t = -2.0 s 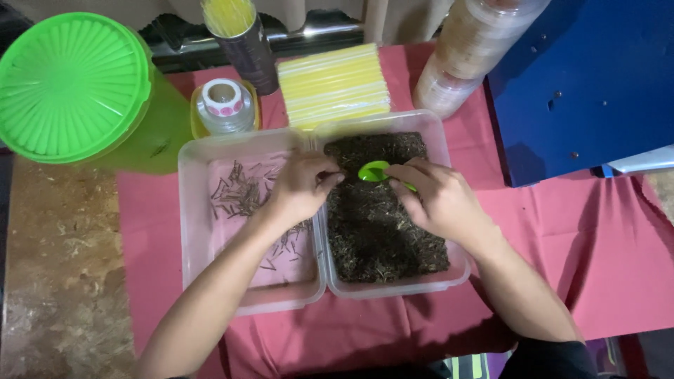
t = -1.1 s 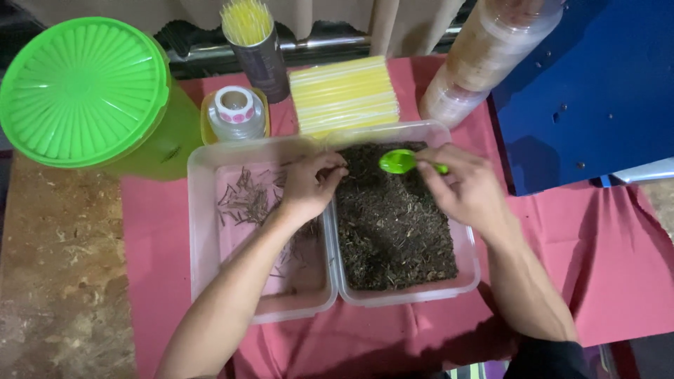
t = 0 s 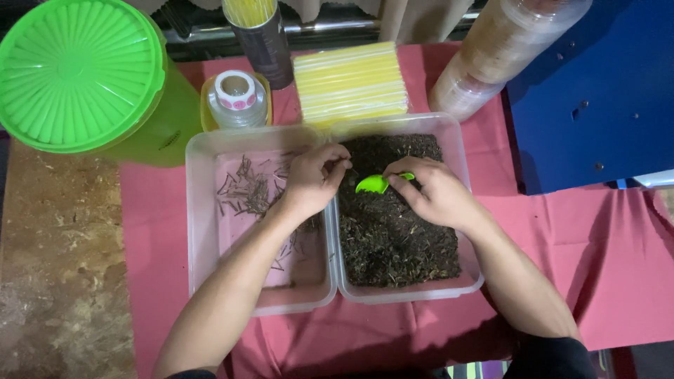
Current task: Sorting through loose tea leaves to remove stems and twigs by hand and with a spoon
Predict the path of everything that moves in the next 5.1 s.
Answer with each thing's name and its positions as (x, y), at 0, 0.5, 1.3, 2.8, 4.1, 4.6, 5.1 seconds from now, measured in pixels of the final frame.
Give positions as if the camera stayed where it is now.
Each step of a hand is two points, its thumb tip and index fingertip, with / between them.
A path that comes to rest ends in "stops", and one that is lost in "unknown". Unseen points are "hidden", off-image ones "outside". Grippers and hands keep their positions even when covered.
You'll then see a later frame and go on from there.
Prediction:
green plastic spoon: (379, 183) (422, 173) (420, 172) (434, 220) (421, 211) (429, 191) (425, 181)
left hand: (344, 160)/(348, 155) (344, 161)/(347, 156) (360, 174)/(363, 169) (355, 190)/(363, 184) (354, 195)/(362, 188) stops
right hand: (389, 180)/(384, 174) (442, 155)/(433, 157) (436, 157)/(431, 158) (435, 195)/(439, 203) (431, 182)/(429, 203) (446, 166)/(442, 178) (441, 176)/(432, 173)

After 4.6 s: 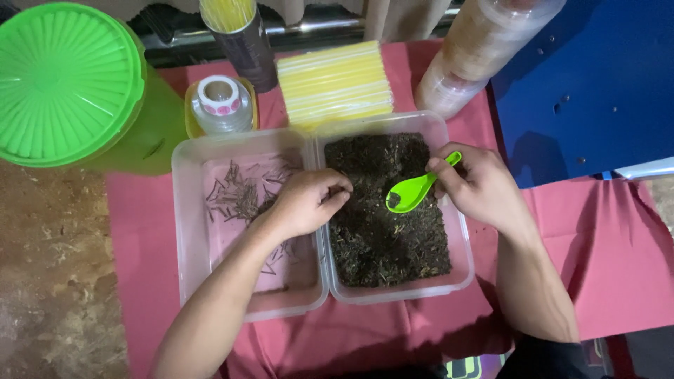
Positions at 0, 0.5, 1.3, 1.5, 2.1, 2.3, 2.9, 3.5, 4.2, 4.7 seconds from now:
green plastic spoon: (417, 188) (412, 180) (416, 222) (410, 218) (400, 203) (401, 193) (377, 194) (383, 186) (402, 173) (404, 169)
left hand: (347, 193)/(351, 187) (347, 196)/(352, 190) (348, 198)/(351, 192) (348, 198)/(350, 192) (346, 197)/(350, 192) (349, 197)/(351, 192) (358, 207)/(348, 201) (353, 199)/(353, 195) (349, 211)/(353, 206) (350, 203)/(351, 203)
right hand: (433, 163)/(429, 176) (427, 173)/(418, 171) (420, 192)/(427, 203) (413, 192)/(417, 202) (412, 175)/(413, 185) (420, 168)/(412, 179) (393, 184)/(389, 187) (402, 176)/(398, 176) (415, 170)/(411, 171) (416, 168)/(411, 169)

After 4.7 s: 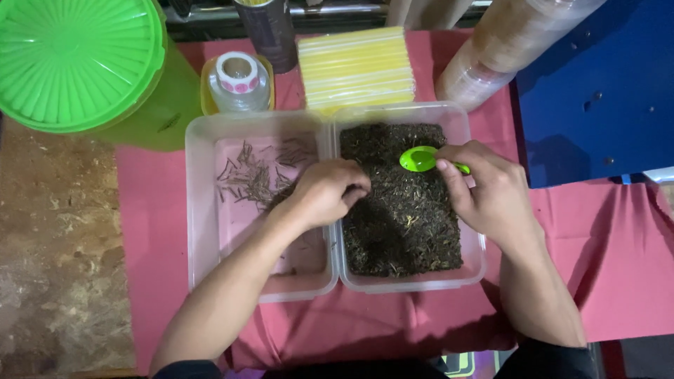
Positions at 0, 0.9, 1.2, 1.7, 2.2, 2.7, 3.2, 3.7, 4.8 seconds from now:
green plastic spoon: (425, 159) (429, 168) (432, 168) (437, 195) (436, 218) (426, 230) (417, 218) (418, 200) (433, 167)
left hand: (363, 192)/(364, 191) (362, 175)/(367, 171) (362, 182)/(367, 175) (298, 197)/(296, 194) (380, 216)/(380, 213) (385, 199)/(382, 198) (383, 198)/(382, 194) (383, 193)/(384, 192) (382, 192)/(382, 185)
right hand: (439, 158)/(433, 159) (442, 166)/(437, 161) (446, 167)/(440, 161) (448, 186)/(447, 182) (453, 208)/(439, 208) (432, 220)/(441, 227) (419, 206)/(419, 212) (432, 195)/(428, 196) (448, 173)/(438, 170)

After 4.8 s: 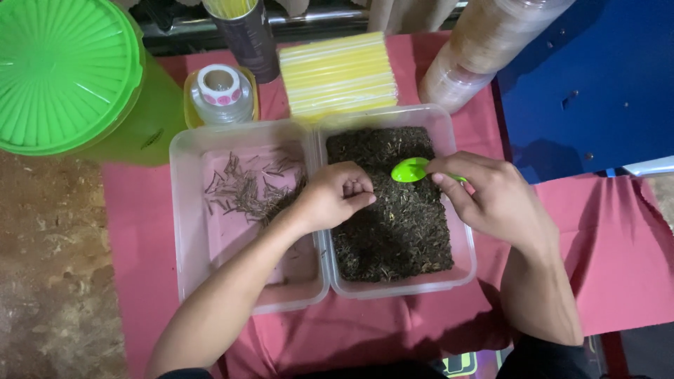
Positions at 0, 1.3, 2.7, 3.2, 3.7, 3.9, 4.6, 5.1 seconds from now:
green plastic spoon: (416, 171) (410, 171) (409, 173) (406, 168) (407, 170) (430, 158) (436, 156) (419, 167)
left hand: (370, 197)/(370, 190) (336, 201)/(341, 205) (353, 177)/(353, 173) (349, 176)/(352, 173) (350, 194)/(351, 194) (352, 196)/(350, 194) (354, 187)/(352, 185) (344, 183)/(349, 187)
right hand: (431, 176)/(422, 173) (423, 182)/(416, 172) (420, 185)/(411, 174) (420, 182)/(409, 171) (420, 181)/(409, 172) (442, 169)/(432, 158) (446, 159)/(447, 157) (414, 173)/(406, 170)

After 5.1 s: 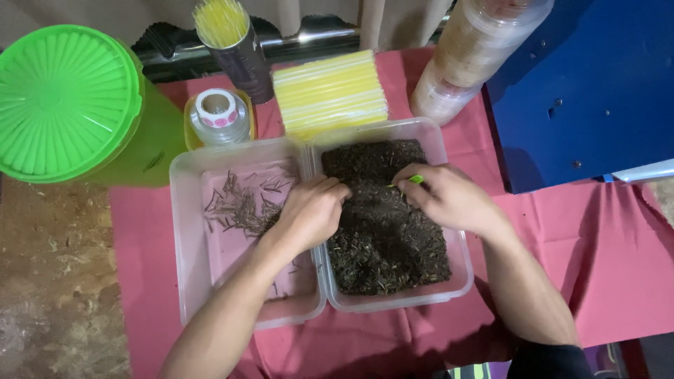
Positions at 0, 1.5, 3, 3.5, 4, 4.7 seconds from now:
green plastic spoon: (409, 181) (409, 179) (412, 195) (409, 189) (412, 181) (409, 186)
right hand: (403, 187)/(397, 184) (406, 174)/(399, 185) (420, 179)/(421, 188) (426, 183)/(418, 180) (423, 169)/(419, 170) (425, 169)/(419, 175)

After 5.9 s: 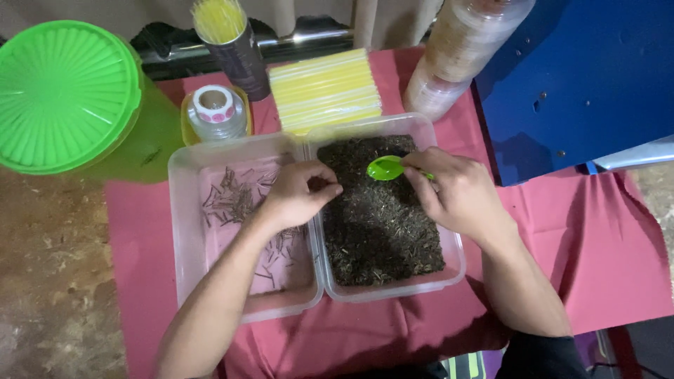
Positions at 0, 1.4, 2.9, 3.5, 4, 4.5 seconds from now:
green plastic spoon: (392, 168) (400, 142) (404, 174) (400, 172) (396, 168) (414, 171)
right hand: (405, 170)/(398, 165) (420, 158)/(408, 145) (398, 172)/(398, 186) (407, 170)/(400, 169) (409, 172)/(406, 171) (419, 157)/(427, 157)

